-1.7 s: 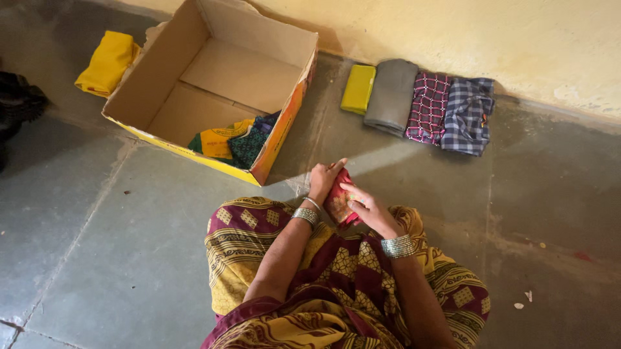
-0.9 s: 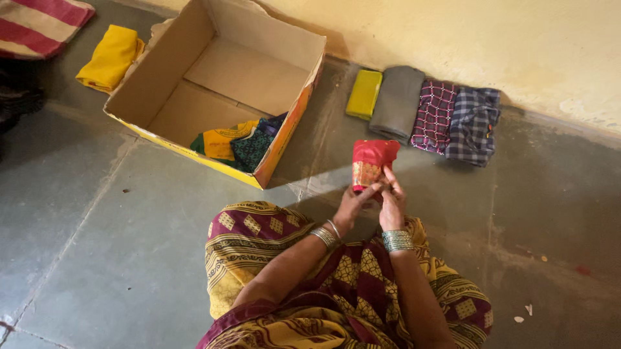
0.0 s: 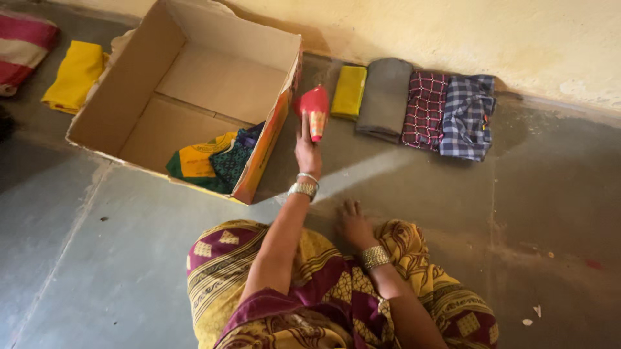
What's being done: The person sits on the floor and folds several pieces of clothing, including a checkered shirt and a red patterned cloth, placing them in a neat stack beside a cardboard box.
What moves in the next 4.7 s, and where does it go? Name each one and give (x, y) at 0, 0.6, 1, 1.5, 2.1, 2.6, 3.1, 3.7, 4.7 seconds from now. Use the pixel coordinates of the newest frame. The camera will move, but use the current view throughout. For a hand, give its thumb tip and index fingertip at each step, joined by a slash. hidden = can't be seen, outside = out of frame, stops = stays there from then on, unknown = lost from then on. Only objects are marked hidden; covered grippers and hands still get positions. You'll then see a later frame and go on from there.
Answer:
red cloth with gold border: (313, 110) (327, 87) (326, 82) (326, 84) (322, 80) (319, 81) (326, 82) (341, 98) (341, 98)
teal patterned cloth: (236, 159) (236, 159) (236, 159) (236, 159) (236, 159) (236, 159) (236, 159) (236, 159) (246, 146)
left hand: (314, 138)/(304, 109) (320, 107)/(319, 92) (324, 105)/(319, 86) (330, 124)/(329, 105) (316, 98)/(309, 86) (321, 109)/(329, 97) (337, 118)/(342, 108) (302, 180)/(295, 176) (253, 140)/(255, 136)
right hand: (336, 227)/(341, 205) (331, 243)/(342, 207) (332, 244)/(340, 208) (331, 246)/(339, 209) (333, 244)/(342, 208) (331, 247)/(340, 210) (331, 242)/(337, 207) (327, 237)/(331, 205) (331, 232)/(334, 204)

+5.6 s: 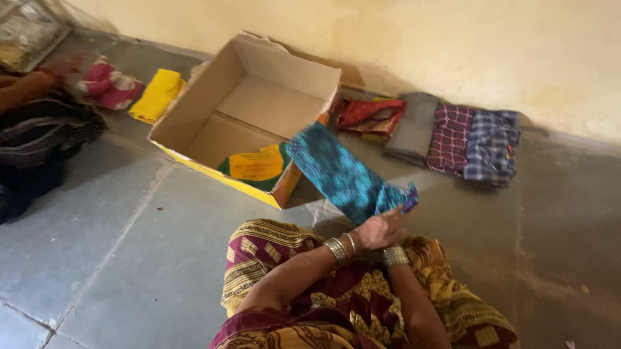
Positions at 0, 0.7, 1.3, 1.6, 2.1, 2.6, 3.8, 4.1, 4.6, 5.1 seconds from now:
teal patterned cloth: (342, 176) (388, 200) (388, 198) (371, 193) (395, 203) (383, 190) (392, 190) (397, 192) (369, 196) (373, 203)
left hand: (392, 231)/(396, 214) (362, 194)/(362, 179) (349, 192)/(345, 181) (330, 176)/(319, 163) (350, 201)/(354, 188) (324, 175)/(322, 165) (355, 185)/(341, 182) (367, 199)/(358, 198) (367, 187)/(361, 182) (366, 193)/(358, 186)
right hand: (406, 234)/(417, 227) (372, 222)/(382, 218) (394, 209)/(402, 200) (409, 198)/(427, 193) (406, 216)/(415, 203) (377, 217)/(376, 199) (424, 197)/(432, 176) (400, 209)/(402, 189) (385, 188)/(380, 187) (397, 208)/(412, 195)

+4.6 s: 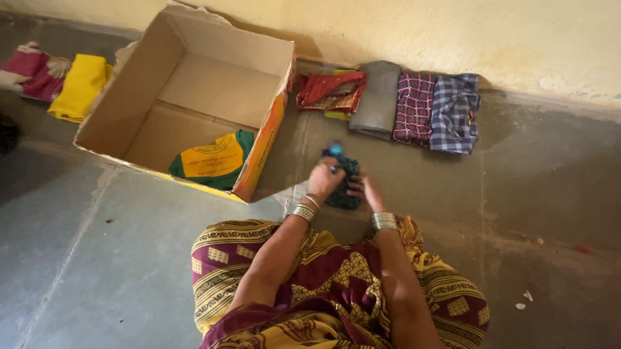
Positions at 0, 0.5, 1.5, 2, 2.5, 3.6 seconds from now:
teal patterned cloth: (343, 179) (348, 185) (384, 176) (422, 174) (408, 172) (461, 181)
left hand: (342, 170)/(336, 165) (340, 176)/(332, 168) (339, 195)/(335, 172) (328, 205)/(336, 172) stops
right hand: (360, 170)/(355, 168) (372, 188)/(386, 174) (389, 175)/(396, 175) (428, 169)/(444, 163) (415, 167)/(432, 159) (479, 165)/(471, 160)

